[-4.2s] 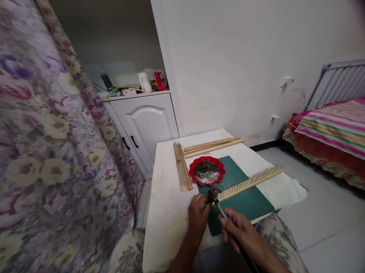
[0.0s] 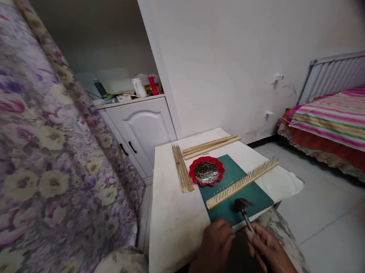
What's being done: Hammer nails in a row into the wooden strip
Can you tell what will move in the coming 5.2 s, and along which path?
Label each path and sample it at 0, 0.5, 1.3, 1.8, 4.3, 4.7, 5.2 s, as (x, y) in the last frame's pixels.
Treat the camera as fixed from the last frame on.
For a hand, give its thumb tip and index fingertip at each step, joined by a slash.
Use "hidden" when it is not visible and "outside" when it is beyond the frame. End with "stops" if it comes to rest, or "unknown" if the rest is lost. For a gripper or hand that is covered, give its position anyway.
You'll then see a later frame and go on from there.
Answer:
claw hammer: (249, 224) (245, 226) (244, 225) (220, 205) hidden (237, 230) (247, 216)
metal nail: (223, 214) (209, 198) (211, 198) hidden hidden hidden hidden
metal nail: hidden hidden hidden hidden hidden (209, 173) (219, 202)
left hand: (232, 233)/(237, 238) (210, 195)/(211, 196) (210, 197)/(213, 200) (210, 198)/(212, 200) (210, 175)/(211, 177) (208, 174)/(209, 176) (219, 200)/(217, 201)
right hand: (246, 230)/(247, 239) (242, 231)/(243, 240) (241, 230)/(243, 239) (218, 208)/(220, 215) unknown

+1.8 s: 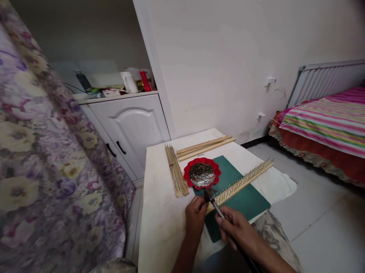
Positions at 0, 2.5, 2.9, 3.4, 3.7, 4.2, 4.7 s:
claw hammer: (220, 213) hidden (237, 239) (248, 224) (253, 227) (248, 232) (246, 236)
metal nail: hidden hidden (205, 177) (218, 209) (240, 237) (217, 218) (209, 207)
left hand: (207, 204)/(210, 206) (206, 178)/(208, 180) (205, 178)/(206, 179) (218, 208)/(215, 208) (239, 237)/(237, 237) (219, 219)/(221, 221) (210, 206)/(210, 207)

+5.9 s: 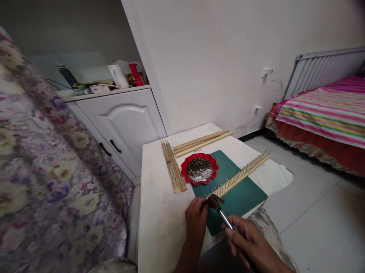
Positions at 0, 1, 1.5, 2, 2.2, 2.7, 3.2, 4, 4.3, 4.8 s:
claw hammer: (226, 221) hidden hidden hidden (234, 233) (236, 232) (236, 232) (234, 233) (232, 233) (219, 216)
metal nail: hidden hidden hidden (202, 179) (195, 195) (201, 207) (199, 205) (202, 202) (203, 202) hidden
left hand: (207, 205)/(210, 206) (206, 176)/(207, 177) (204, 176)/(205, 176) (202, 180)/(204, 181) (195, 196)/(197, 197) (199, 209)/(202, 211) (197, 205)/(201, 208) (200, 202)/(202, 204) stops

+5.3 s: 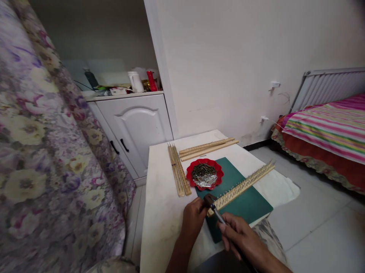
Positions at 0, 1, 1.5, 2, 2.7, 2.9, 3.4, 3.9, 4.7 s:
claw hammer: (221, 221) (245, 237) (246, 235) (244, 235) (250, 245) (251, 244) (251, 242) (250, 240) (237, 235)
metal nail: hidden hidden hidden hidden (206, 220) (209, 215) (212, 213) (214, 211) hidden
left hand: (206, 207)/(208, 211) (212, 181)/(212, 182) (210, 180)/(210, 181) (210, 177)/(211, 179) (207, 221)/(209, 224) (208, 216)/(211, 219) (209, 214)/(211, 219) (213, 213)/(215, 216) (212, 216)/(214, 220)
right hand: (220, 221)/(223, 233) (245, 241)/(246, 255) (246, 239)/(244, 253) (244, 239)/(243, 251) (246, 241)/(244, 251) (246, 241)/(245, 251) (247, 240)/(245, 251) (247, 240)/(246, 252) (233, 235)/(237, 248)

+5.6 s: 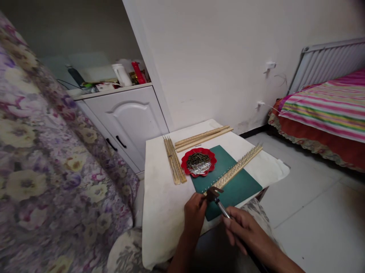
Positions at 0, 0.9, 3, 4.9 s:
claw hammer: (226, 215) (242, 215) hidden hidden
wooden strip studded with nails: (234, 171) (231, 171) (146, 165) (165, 167)
left hand: (204, 200)/(206, 203) (208, 192)/(206, 188) (143, 185)/(138, 188) (170, 187)/(165, 182)
right hand: (224, 218)/(228, 230) (243, 220)/(242, 230) unknown

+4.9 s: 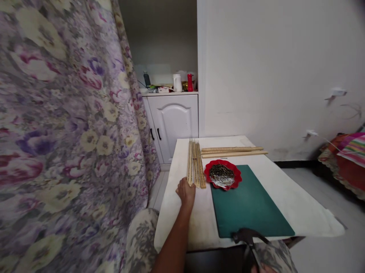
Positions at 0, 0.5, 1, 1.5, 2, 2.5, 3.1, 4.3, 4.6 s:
claw hammer: hidden hidden hidden (274, 186) (275, 180) (273, 177) (276, 179) (302, 204) (312, 211)
plain wooden strip: (232, 150) (232, 150) (232, 150) (232, 150) (232, 150) (228, 146) (231, 143) (228, 196) (233, 210)
left hand: (191, 184)/(187, 178) (192, 187)/(189, 180) (189, 189)/(186, 178) (192, 169)/(191, 163) (223, 151)/(226, 151) (220, 147)/(221, 146) (225, 143)/(227, 142) (223, 200)/(224, 196) (230, 210)/(231, 220)

